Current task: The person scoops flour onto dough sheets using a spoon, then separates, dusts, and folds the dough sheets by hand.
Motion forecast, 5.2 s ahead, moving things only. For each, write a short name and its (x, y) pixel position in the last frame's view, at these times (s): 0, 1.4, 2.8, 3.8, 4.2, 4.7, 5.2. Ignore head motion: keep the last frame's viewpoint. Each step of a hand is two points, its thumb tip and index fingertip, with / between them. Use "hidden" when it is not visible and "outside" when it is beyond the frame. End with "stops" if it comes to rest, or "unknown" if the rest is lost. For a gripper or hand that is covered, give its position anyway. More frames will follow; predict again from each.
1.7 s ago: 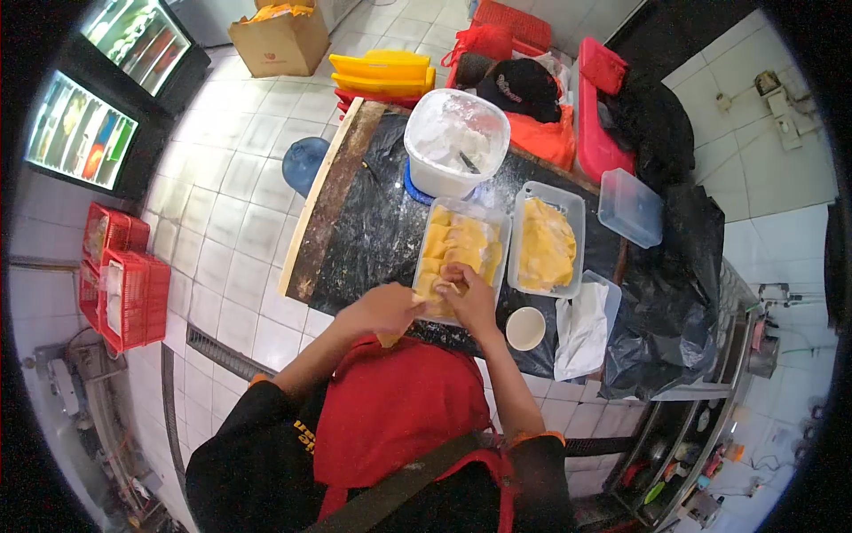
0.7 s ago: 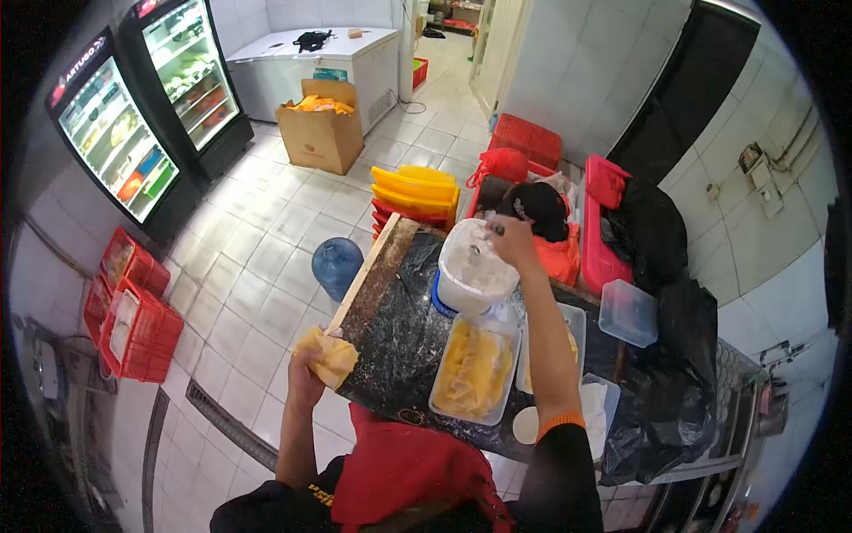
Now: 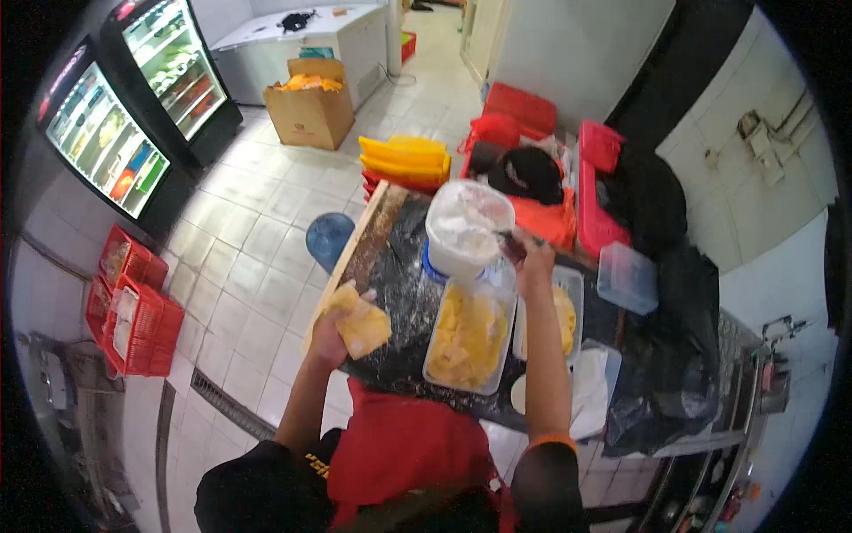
metal spoon: (501, 235) (480, 246) stops
bunch of yellow dough sheets: (355, 321) (425, 329) (411, 332) (436, 324) (467, 325) (430, 323) (459, 335)
left hand: (341, 300)/(356, 284) (421, 325)/(434, 307) (398, 310)/(415, 300) (421, 316)/(446, 305) (450, 297)/(479, 298) (403, 314)/(433, 298) (437, 297)/(464, 299)
right hand: (519, 230)/(517, 228) (471, 314)/(486, 283) (551, 330)/(563, 314) (557, 318)/(570, 300) (488, 317)/(500, 295) (557, 334)/(564, 321) (539, 324)/(550, 309)

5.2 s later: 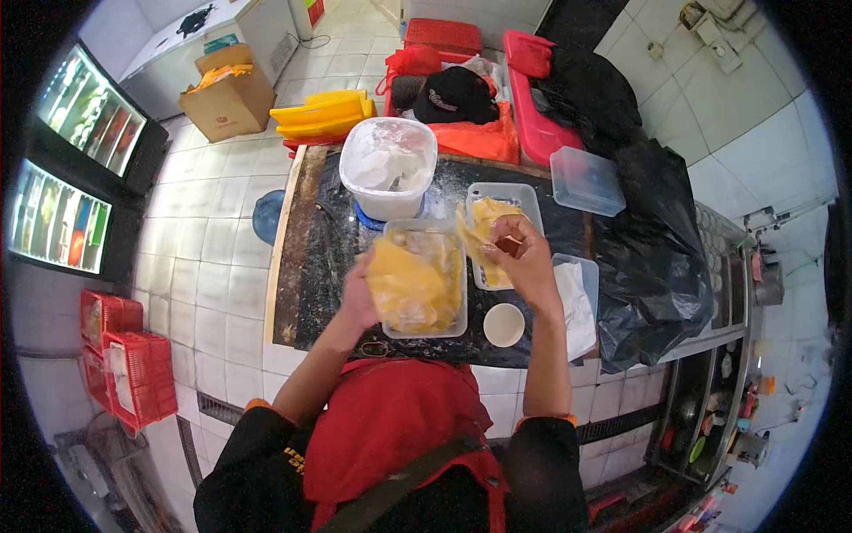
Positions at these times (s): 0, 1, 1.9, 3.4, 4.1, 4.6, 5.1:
bunch of yellow dough sheets: (405, 282) (418, 304) (401, 314) (405, 285) (403, 289) (415, 296) (394, 293)
left hand: (369, 248)/(401, 242) (435, 292)/(434, 277) (409, 293)/(412, 282) (416, 277)/(416, 268) (417, 283)/(414, 272) (425, 314)/(426, 288) (383, 262)/(410, 257)
right hand: (485, 250)/(494, 231) (448, 304)/(447, 280) (440, 243)/(440, 229) (495, 336)/(507, 324) (435, 294)/(440, 275) (440, 259)/(445, 235) (438, 259)/(438, 236)

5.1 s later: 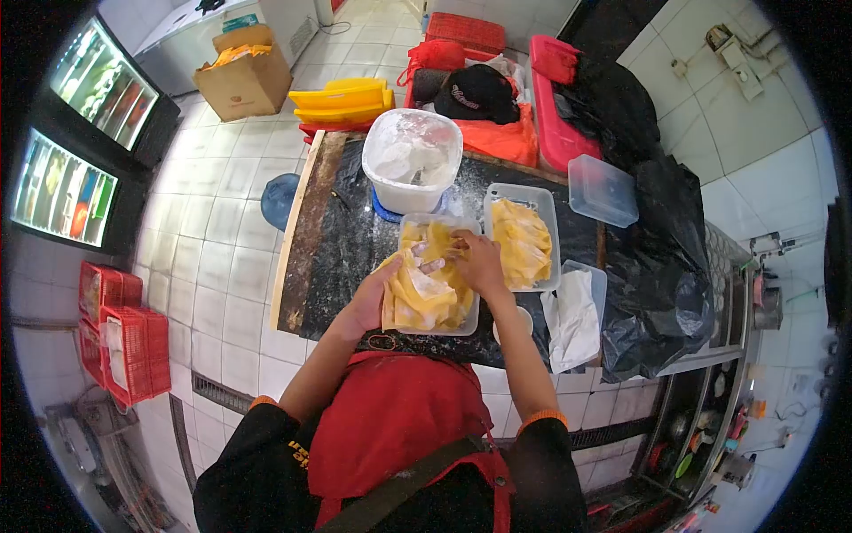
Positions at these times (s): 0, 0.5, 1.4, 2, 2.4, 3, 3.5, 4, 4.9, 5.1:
bunch of yellow dough sheets: (410, 289) (411, 283) (426, 288) (425, 294) (432, 295) (421, 287) (432, 278) (436, 279) (440, 299) (432, 300)
left hand: (402, 257)/(429, 253) (403, 255)/(426, 245) (443, 287)/(439, 271) (441, 301)/(440, 283) (431, 313)/(433, 292) (414, 262)/(438, 253) (448, 278)/(447, 266) (446, 277)/(453, 267) (454, 291)/(451, 268) (443, 293)/(443, 275)
right hand: (454, 257)/(455, 234) (440, 289)/(441, 266) (487, 311)/(490, 296) (451, 303)/(457, 287) (456, 269)/(459, 258) (443, 288)/(450, 266) (458, 290)/(470, 279) (457, 287)/(472, 273) (467, 309)/(468, 288) (451, 305)/(455, 287)

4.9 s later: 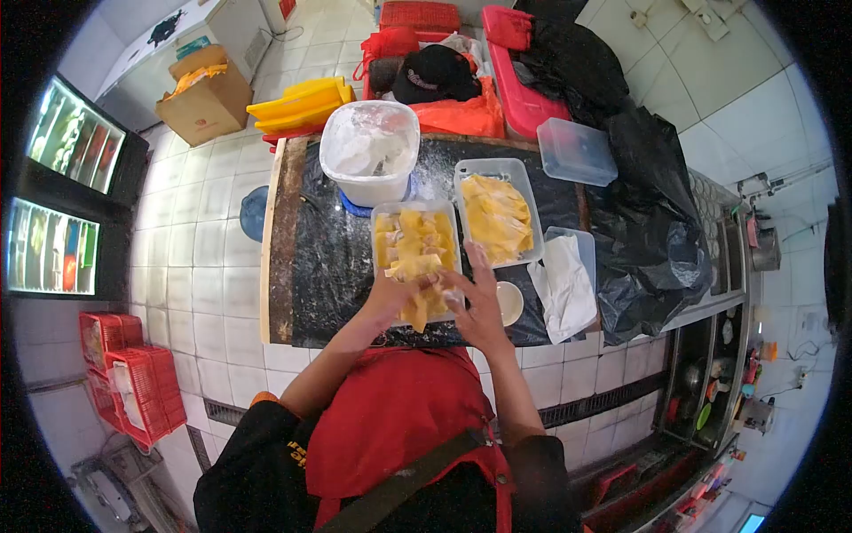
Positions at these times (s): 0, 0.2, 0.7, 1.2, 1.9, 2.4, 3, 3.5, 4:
bunch of yellow dough sheets: (417, 286) (412, 289) (414, 302) (400, 296) (413, 270) (420, 279) (426, 312) (432, 281) (431, 279)
left hand: (431, 276)/(425, 253) (421, 280)/(419, 262) (425, 308)/(424, 286) (386, 261)/(408, 246) (424, 268)/(424, 254) (439, 283)/(435, 269) (430, 311)/(429, 300) (436, 333)/(426, 322) (369, 311)/(367, 296)
right hand: (446, 292)/(444, 271) (432, 291)/(434, 271) (438, 276)/(438, 266) (429, 269)/(435, 245) (488, 305)/(497, 293) (450, 290)/(451, 271) (441, 296)/(443, 282) (429, 283)/(430, 265) (387, 159)/(370, 158)

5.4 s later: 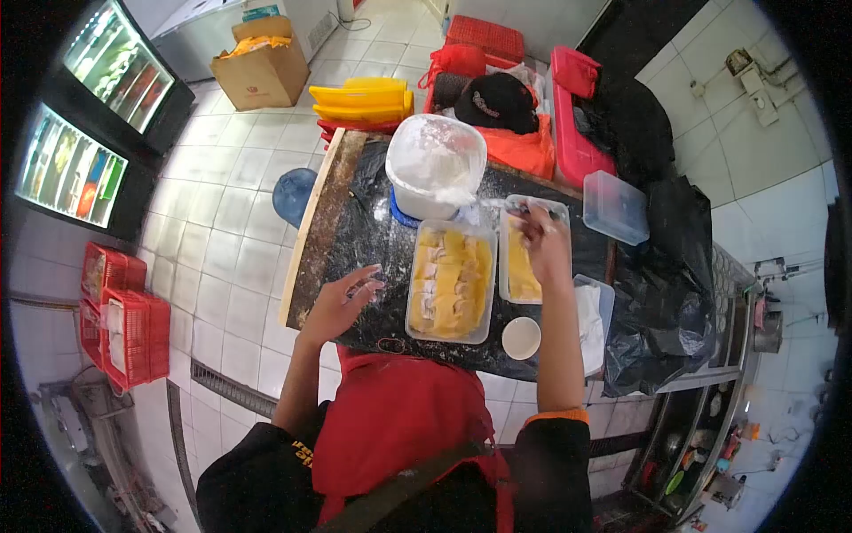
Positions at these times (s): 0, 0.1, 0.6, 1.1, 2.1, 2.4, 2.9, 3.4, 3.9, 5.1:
metal spoon: (493, 204) (505, 241) (495, 296) (466, 178) (532, 219) (438, 184) stops
bunch of yellow dough sheets: (522, 261) (522, 261) (522, 261) (522, 261) (522, 261) (522, 261) (522, 261) (550, 240) (545, 244) (438, 293)
left hand: (373, 286)/(377, 268) (371, 287)/(373, 269) (381, 285)/(384, 265) (376, 287)/(379, 268) (371, 283)/(373, 265) (367, 284)/(370, 267) (370, 271)/(374, 255) (412, 266)/(418, 255) (475, 224)/(517, 230) (411, 276)/(435, 263)
right hand: (533, 203)/(523, 204) (544, 238)/(537, 238) (518, 293)/(515, 293) (475, 169)/(477, 163) (551, 227)/(551, 223) (524, 212)/(531, 191) (540, 281)/(549, 264) (543, 278)/(550, 265) (544, 248)/(552, 225) (521, 276)/(532, 260)

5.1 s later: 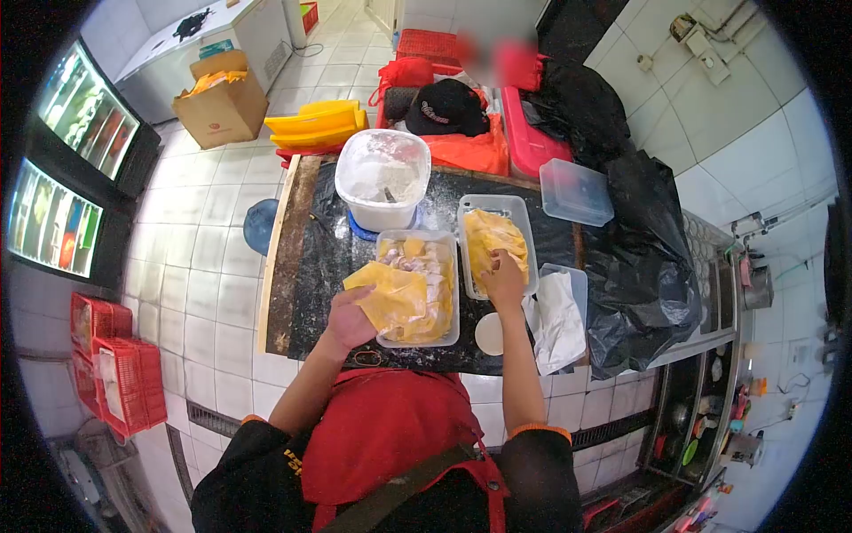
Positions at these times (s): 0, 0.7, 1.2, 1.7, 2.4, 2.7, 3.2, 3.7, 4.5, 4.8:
bunch of yellow dough sheets: (389, 294) (389, 286) (401, 279) (411, 261) (410, 260) (405, 256) (388, 267) (392, 274) stops
left hand: (369, 285)/(393, 270) (368, 274)/(390, 262) (381, 256)/(409, 245) (433, 267)/(430, 245) (403, 254)/(414, 246) (387, 248)/(414, 239) (384, 251)/(418, 241) (420, 262)/(422, 248) (418, 271)/(408, 247) (417, 269)/(415, 252)
right hand: (485, 273)/(494, 255) (481, 272)/(495, 252) (486, 253)/(504, 217) (451, 248)/(462, 221) (461, 235)/(473, 213) (471, 226)/(485, 205) (432, 262)/(436, 240) (440, 256)/(445, 241) (440, 276)/(443, 244) (435, 268)/(441, 240)

